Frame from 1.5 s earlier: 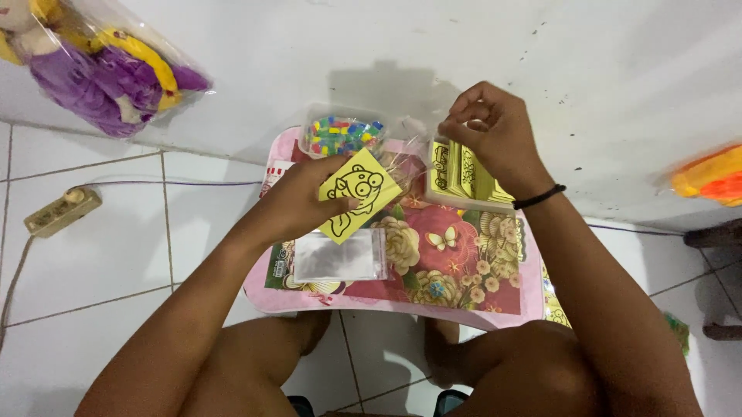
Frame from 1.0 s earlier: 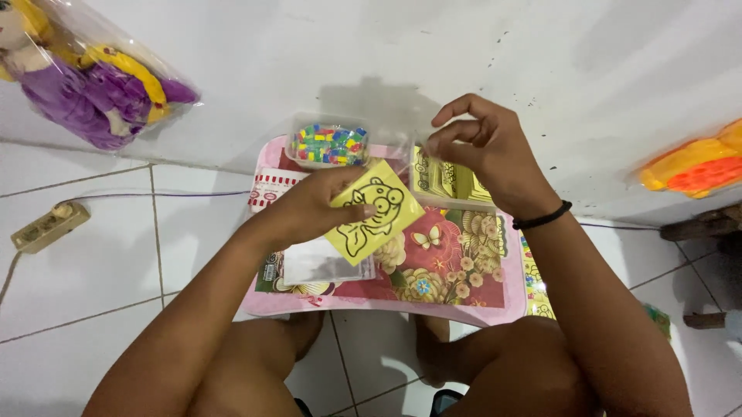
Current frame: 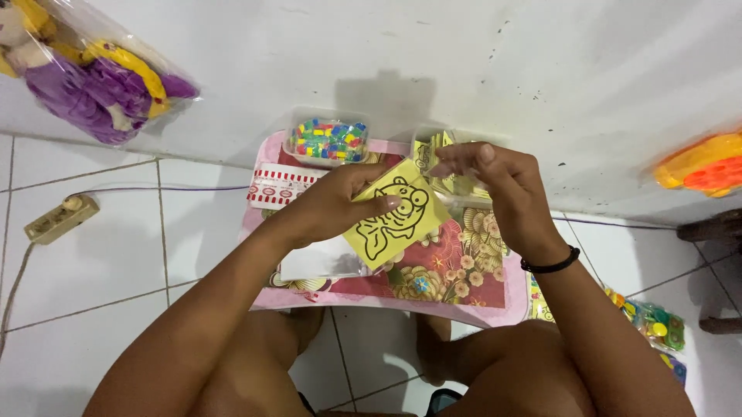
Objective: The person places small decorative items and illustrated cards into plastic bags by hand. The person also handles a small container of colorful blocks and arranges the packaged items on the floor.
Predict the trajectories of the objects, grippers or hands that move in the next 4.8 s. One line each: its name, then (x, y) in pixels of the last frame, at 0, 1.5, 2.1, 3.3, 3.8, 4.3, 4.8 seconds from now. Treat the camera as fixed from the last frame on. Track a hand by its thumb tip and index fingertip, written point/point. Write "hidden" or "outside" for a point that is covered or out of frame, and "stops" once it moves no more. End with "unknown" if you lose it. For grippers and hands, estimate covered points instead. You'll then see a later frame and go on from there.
yellow fish card in clear plastic bag: (394, 214) (396, 214) (400, 211) (388, 165) (379, 150) (377, 137) (371, 131)
left hand: (393, 198)/(406, 184) (392, 198)/(405, 195) (390, 199)/(408, 186) (373, 162)/(382, 147) (362, 147)/(370, 132) (378, 174)/(371, 138) (374, 167)/(367, 133)
right hand: (482, 145)/(439, 158) (435, 177)/(435, 186) (445, 156)/(431, 166) (418, 192)/(427, 134) (420, 181)/(420, 138) (423, 176)/(428, 154) (426, 173)/(424, 156)

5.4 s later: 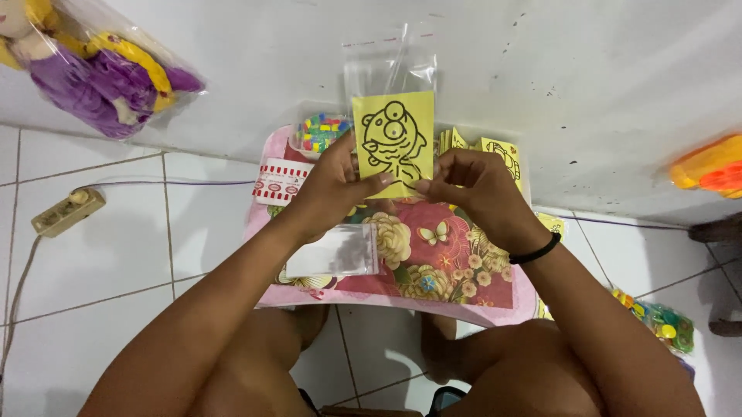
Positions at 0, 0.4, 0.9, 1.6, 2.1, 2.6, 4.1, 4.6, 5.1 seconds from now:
yellow fish card in clear plastic bag: (394, 141) (328, 101) (336, 121) (359, 168) (382, 201) (395, 230) (393, 247) stops
bunch of small colorful tubes: hidden hidden hidden hidden (441, 95) (465, 162) (393, 232) (392, 227) (386, 229)
left hand: (389, 176)/(386, 140) (329, 133)/(305, 91) (327, 153)/(313, 100) (335, 181)/(343, 135) (361, 205)/(373, 171) (377, 226)/(392, 185) (375, 229)/(389, 204) (375, 231)/(391, 205) (372, 234)/(390, 206)
right hand: (421, 188)/(431, 178) (413, 180)/(407, 171) (383, 145)/(382, 135) (368, 113)/(359, 112) (431, 104)/(427, 94) (478, 163)/(463, 141) (406, 227)/(408, 214) (398, 218)/(403, 208) (403, 234)/(414, 230)

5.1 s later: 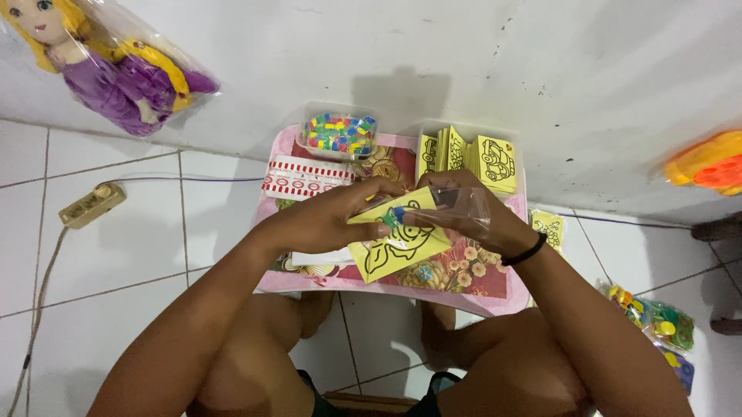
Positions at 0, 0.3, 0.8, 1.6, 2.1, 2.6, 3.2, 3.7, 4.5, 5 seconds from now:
yellow fish card in clear plastic bag: (399, 235) (399, 236) (382, 169) (411, 196) (403, 193) (400, 194) (395, 192) (400, 190) stops
bunch of small colorful tubes: (392, 219) (388, 218) (366, 185) (396, 210) (389, 210) (386, 213) (381, 207) (386, 205) (390, 202) (388, 195)
left hand: (379, 223)/(396, 197) (383, 227)/(400, 199) (370, 187)/(373, 159) (381, 170)/(385, 162) (370, 161)/(374, 156) (369, 162)/(372, 158) (363, 154)/(365, 154) (364, 157)/(372, 155) (369, 163)/(381, 144) (367, 166)/(379, 156)
right hand: (407, 223)/(418, 220) (409, 213)/(414, 208) (495, 127)/(465, 135) (437, 174)/(439, 180) (432, 190)/(432, 186) (429, 195)/(430, 188) (432, 194)/(425, 185) (433, 186)/(429, 145) (440, 178)/(440, 143) (435, 172)/(435, 155)

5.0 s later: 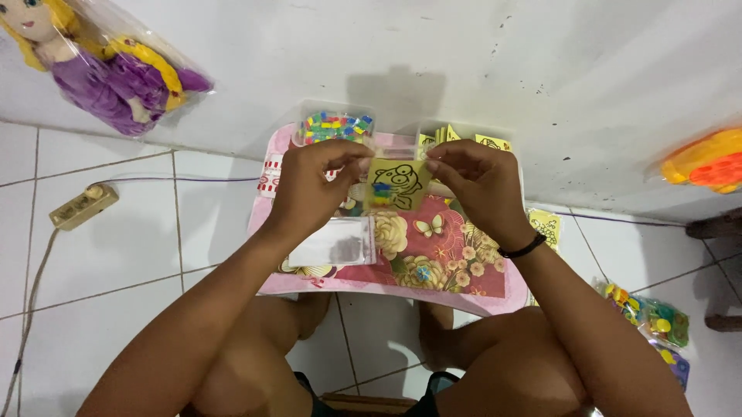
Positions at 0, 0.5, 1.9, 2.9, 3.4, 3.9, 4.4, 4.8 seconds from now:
yellow fish card in clear plastic bag: (395, 185) (393, 195) (394, 191) (518, 176) (586, 295) (506, 361) (517, 353) (522, 354)
bunch of small colorful tubes: (381, 193) (379, 209) (384, 209) (509, 194) (575, 303) (500, 365) (514, 358) (514, 358)
left hand: (360, 164)/(372, 153) (360, 167)/(370, 164) (360, 175)/(360, 160) (430, 215)/(439, 189) (564, 300)/(565, 295) (551, 309)/(548, 306) (542, 302)/(541, 300) (510, 273)/(514, 268)
right hand: (429, 169)/(429, 152) (429, 166)/(426, 172) (423, 187)/(424, 185) (540, 176)/(541, 177) (602, 298)/(601, 302) (516, 364)/(522, 368) (536, 355)/(537, 352) (547, 340)/(553, 332)

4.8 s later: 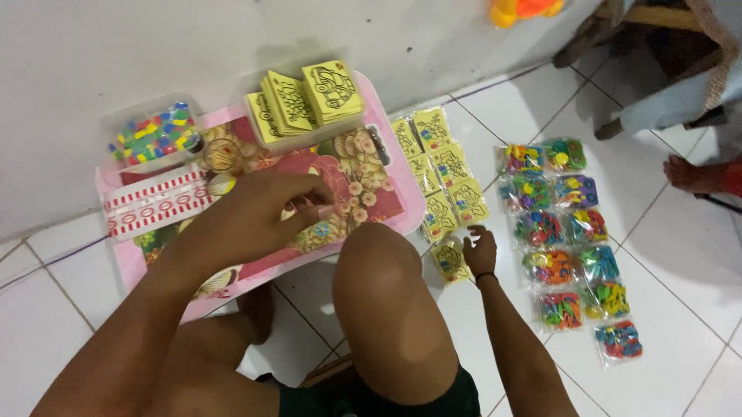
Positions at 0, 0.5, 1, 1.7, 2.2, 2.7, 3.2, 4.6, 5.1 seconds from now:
stack of clear plastic bags: (203, 255) (203, 255) (203, 255) (203, 255) (203, 255) (201, 262) (198, 239) (216, 227) (216, 227)
single clear plastic bag: hidden hidden hidden hidden hidden (214, 229) (199, 199) (162, 171) (160, 158)
left hand: (315, 217)/(326, 208) (223, 201)/(227, 190) (179, 229)/(192, 220) (172, 234)/(185, 220) (175, 237)/(189, 221) (176, 237)/(186, 220) (167, 234)/(182, 212) (148, 200)/(152, 165) (153, 177)/(155, 168)
right hand: (467, 239)/(470, 229) (356, 152)/(355, 142) (276, 210)/(284, 209) (244, 232)/(264, 226) (248, 232)/(259, 222) (220, 204)/(252, 208) (206, 169)/(223, 178) (179, 156)/(180, 145) (170, 119)/(164, 115)

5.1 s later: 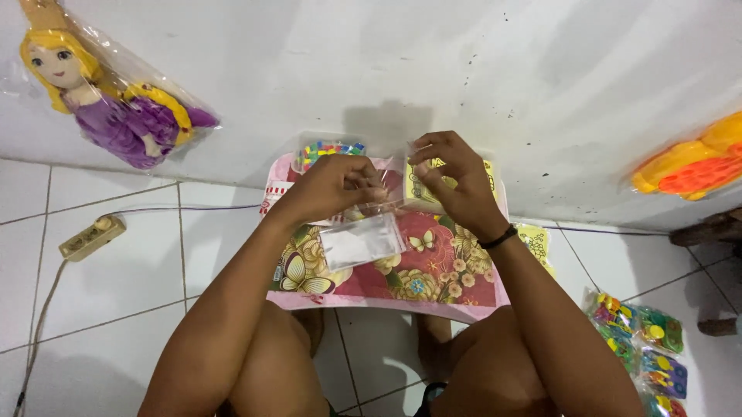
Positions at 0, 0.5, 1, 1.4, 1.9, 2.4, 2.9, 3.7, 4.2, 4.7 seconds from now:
single clear plastic bag: (391, 185) (393, 184) (400, 183) (398, 189) (390, 186) (382, 187) (379, 183) (371, 186) (373, 191) (376, 174)
yellow flower card with white back: hidden hidden hidden hidden hidden (436, 154) (457, 141) (426, 166) (414, 169) (405, 183)
left hand: (377, 195)/(377, 189) (384, 199)/(384, 185) (374, 203)/(372, 188) (372, 204)/(369, 196) (367, 202)/(361, 195) (362, 202)/(358, 191) (366, 207)/(364, 187) (364, 198)/(366, 185) (392, 214)/(394, 178) (384, 187)/(388, 151)
right hand: (418, 166)/(412, 161) (413, 183)/(413, 179) (450, 153)/(452, 142) (429, 202)/(438, 197) (430, 204)/(434, 198) (459, 146)/(461, 148) (508, 130)/(499, 136) (468, 141)/(458, 142) (444, 152)/(431, 154) (434, 167)/(435, 155)

